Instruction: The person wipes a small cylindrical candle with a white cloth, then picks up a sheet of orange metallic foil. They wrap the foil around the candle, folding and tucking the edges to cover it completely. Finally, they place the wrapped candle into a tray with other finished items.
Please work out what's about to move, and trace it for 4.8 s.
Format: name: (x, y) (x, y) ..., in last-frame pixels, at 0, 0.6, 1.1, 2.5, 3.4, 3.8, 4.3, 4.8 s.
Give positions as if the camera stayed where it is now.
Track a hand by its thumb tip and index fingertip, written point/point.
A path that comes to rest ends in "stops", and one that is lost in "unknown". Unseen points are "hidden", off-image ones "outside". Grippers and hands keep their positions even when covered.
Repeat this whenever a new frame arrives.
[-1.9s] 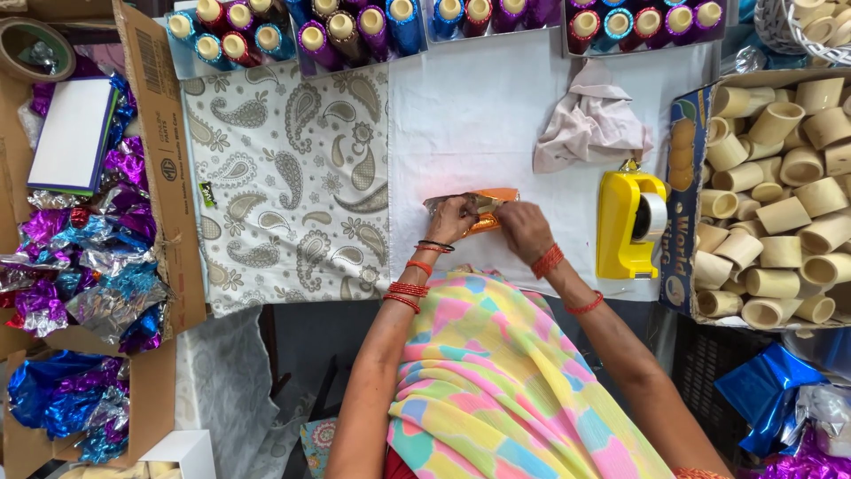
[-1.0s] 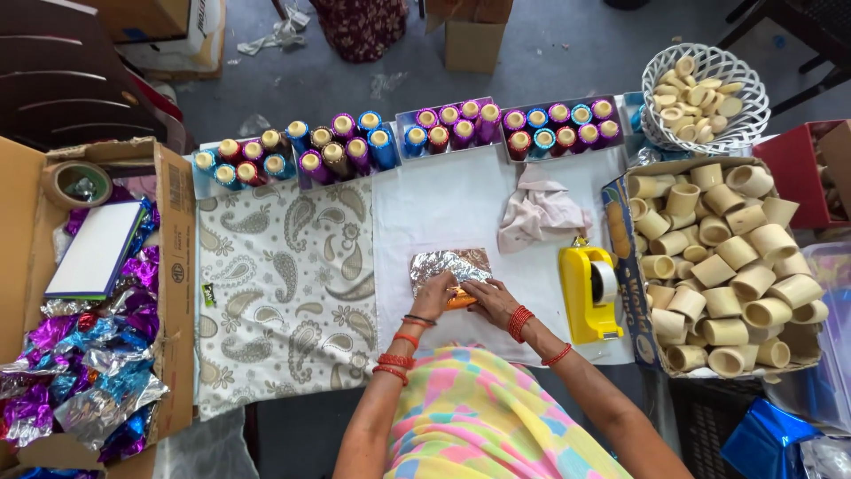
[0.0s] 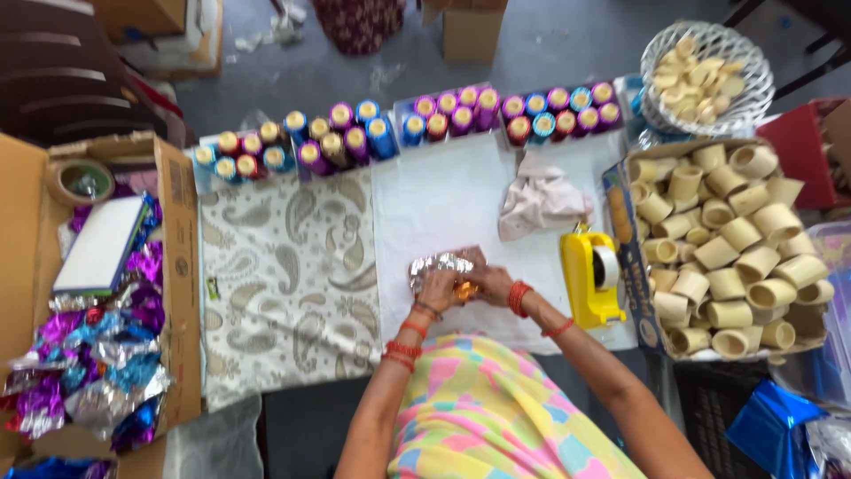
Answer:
orange foil-wrapped cylinder: (451, 275) (453, 280) (446, 278) (462, 269) (463, 273) (466, 275) (454, 260) (478, 271)
left hand: (469, 300)/(461, 283) (460, 302)/(453, 285) (458, 286)/(453, 267) (458, 282)/(448, 270) (459, 286)/(450, 274) (455, 285)/(450, 278) (454, 268)/(447, 253) (470, 279)/(457, 255)
right hand: (469, 298)/(459, 276) (470, 303)/(462, 282) (465, 286)/(459, 274) (474, 279)/(487, 262) (466, 288)/(468, 275) (469, 289)/(470, 276) (506, 261)/(508, 247) (483, 299)/(515, 282)

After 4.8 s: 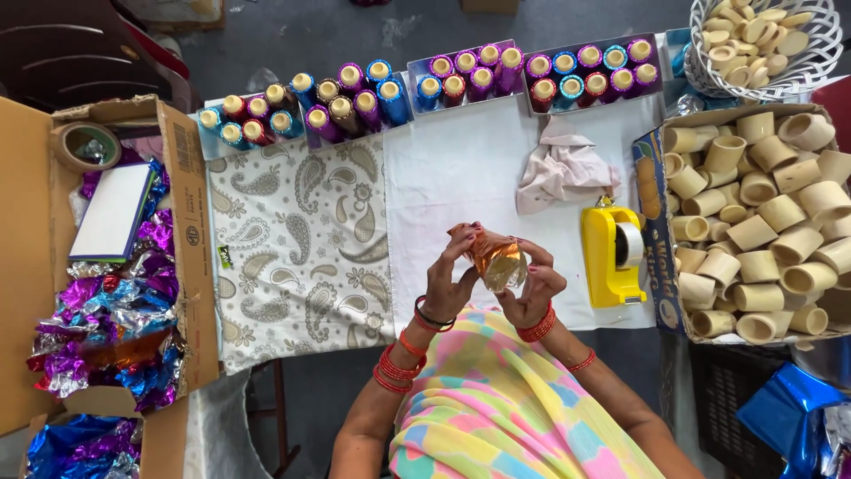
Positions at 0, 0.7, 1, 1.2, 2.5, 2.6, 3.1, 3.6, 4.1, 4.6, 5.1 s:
orange foil-wrapped cylinder: (492, 257) (493, 255) (492, 254) (485, 252) (485, 265) (485, 261) (473, 255) (482, 256) (475, 251) (474, 245) (470, 243)
left hand: (484, 263)/(471, 240) (488, 269)/(470, 239) (484, 267)/(501, 261) (488, 267)/(490, 256) (495, 280)/(487, 252) (491, 275)/(483, 249) (480, 271)/(467, 238) (484, 274)/(475, 242) (477, 266)/(467, 230) (441, 231)/(472, 219) (438, 236)/(473, 227)
right hand: (497, 286)/(531, 269) (509, 265)/(537, 240) (510, 259)/(519, 257) (511, 259)/(510, 253) (504, 264)/(500, 244) (502, 272)/(498, 249) (487, 274)/(495, 236) (490, 286)/(495, 259) (492, 268)/(493, 241) (514, 259)/(525, 235) (488, 272)/(490, 249)

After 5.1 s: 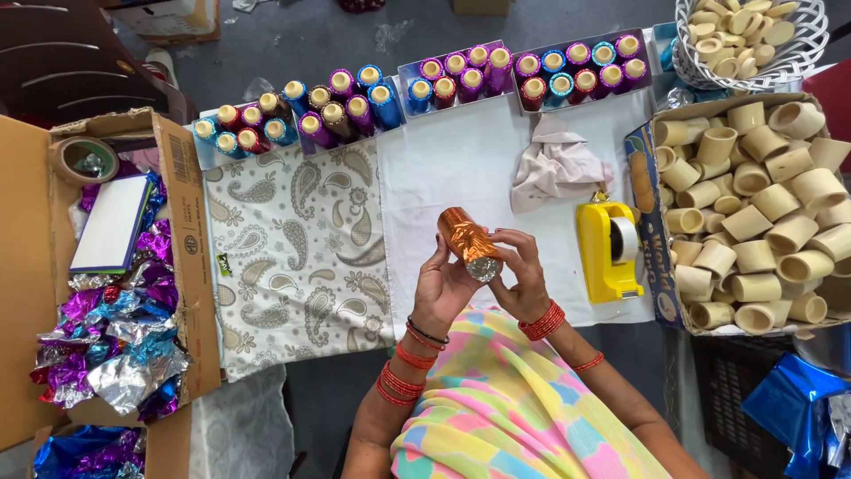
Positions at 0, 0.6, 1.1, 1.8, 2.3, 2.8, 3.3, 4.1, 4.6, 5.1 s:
orange foil-wrapped cylinder: (468, 241) (479, 249) (485, 252) (482, 251) (487, 258) (490, 253) (480, 254) stops
left hand: (436, 235)/(471, 225) (449, 245)/(474, 240) (459, 250)/(477, 244) (458, 250)/(478, 246) (462, 251)/(491, 249) (467, 250)/(492, 252) (452, 245)/(483, 242) (460, 245)/(486, 245) (458, 246)/(461, 232) (463, 248)/(466, 232)
right hand: (487, 270)/(488, 246) (502, 262)/(516, 235) (492, 262)/(510, 248) (503, 269)/(500, 243) (509, 267)/(495, 261) (507, 280)/(500, 272) (515, 293)/(495, 264) (495, 277)/(492, 249) (503, 277)/(490, 264) (508, 270)/(488, 252)

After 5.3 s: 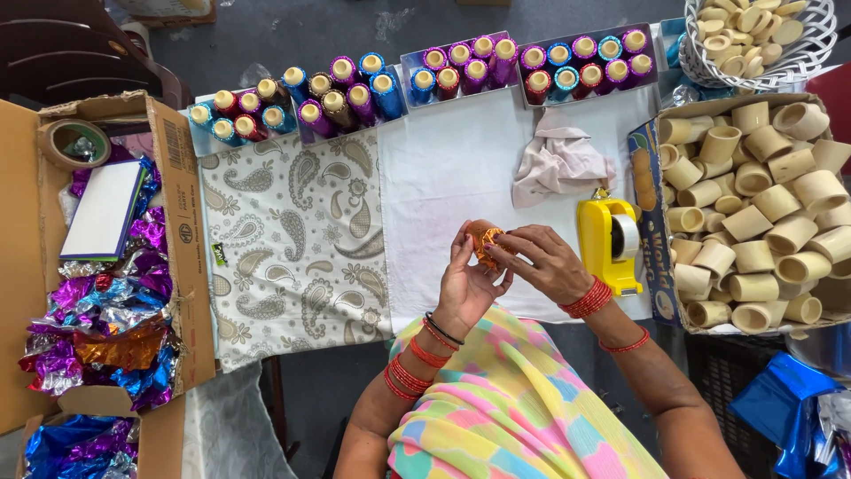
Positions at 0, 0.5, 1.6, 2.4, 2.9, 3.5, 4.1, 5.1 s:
orange foil-wrapped cylinder: (487, 243) (499, 246) (493, 231) (493, 238) (496, 236) (498, 239) (474, 222) (484, 232)
left hand: (465, 240)/(468, 226) (478, 243)/(485, 230) (478, 238)/(473, 213) (494, 247)/(482, 221) (497, 246)/(485, 222) (490, 238)/(490, 221) (489, 239)/(459, 203) (498, 249)/(469, 212)
right hand: (511, 263)/(490, 244) (513, 262)/(499, 251) (506, 279)/(502, 251) (519, 255)/(509, 237) (515, 255)/(512, 238) (521, 256)/(509, 250) (541, 277)/(541, 259) (632, 274)/(634, 275)

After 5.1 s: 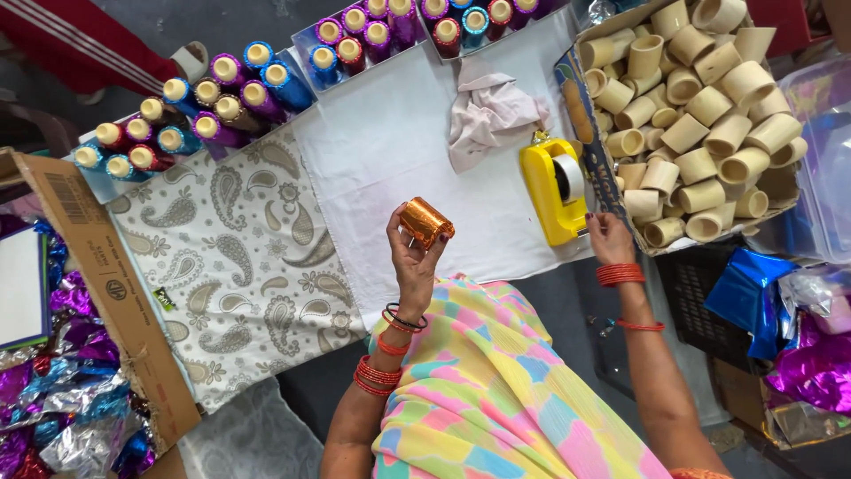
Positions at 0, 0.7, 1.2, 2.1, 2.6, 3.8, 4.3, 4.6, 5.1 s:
strip of clear tape: hidden (589, 207) (591, 233) (587, 240) (590, 240) hidden hidden hidden hidden
left hand: (445, 237)/(406, 205) (434, 234)/(393, 205) (437, 234)/(397, 205) (439, 234)/(398, 204) (436, 233)/(401, 204) (423, 230)/(399, 206) (423, 232)/(396, 207) (433, 234)/(394, 205) (422, 230)/(391, 208)
right hand: (590, 216)/(593, 215) (603, 220)/(602, 219) (602, 239)/(611, 229) (591, 247)/(588, 247) (587, 245)/(587, 244) (449, 237)/(451, 234) (444, 231)/(447, 229) (444, 228)/(447, 225) (436, 238)/(447, 210)

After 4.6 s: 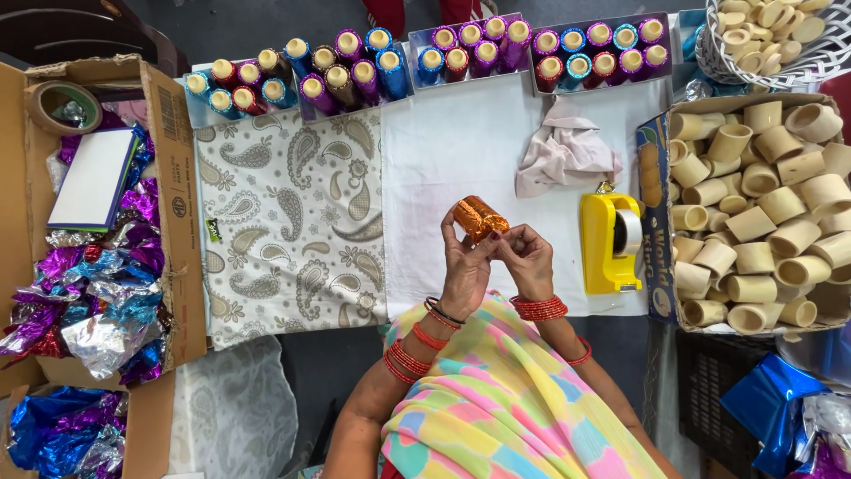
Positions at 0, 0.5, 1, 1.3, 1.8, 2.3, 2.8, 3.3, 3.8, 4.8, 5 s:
orange foil-wrapped cylinder: (480, 220) (475, 220) (479, 221) (487, 223) (483, 218) (494, 231) (512, 257) (521, 252) (504, 235) (470, 224) (461, 227)
left hand: (493, 239)/(461, 204) (483, 234)/(456, 207) (487, 238)/(462, 206) (488, 240)/(473, 206) (490, 239)/(468, 198) (505, 258)/(481, 203) (498, 269)/(522, 264) (499, 267)/(494, 245) (497, 251)/(483, 227) (492, 238)/(478, 211) (483, 240)/(468, 215)
right hand: (498, 239)/(502, 238) (490, 246)/(506, 223) (490, 248)/(513, 215) (506, 241)/(526, 220) (516, 261)/(511, 259) (520, 259)/(507, 238) (514, 295)/(530, 230) (523, 266)/(534, 225) (510, 250)/(530, 211) (674, 158)/(676, 142) (683, 155)/(677, 137)

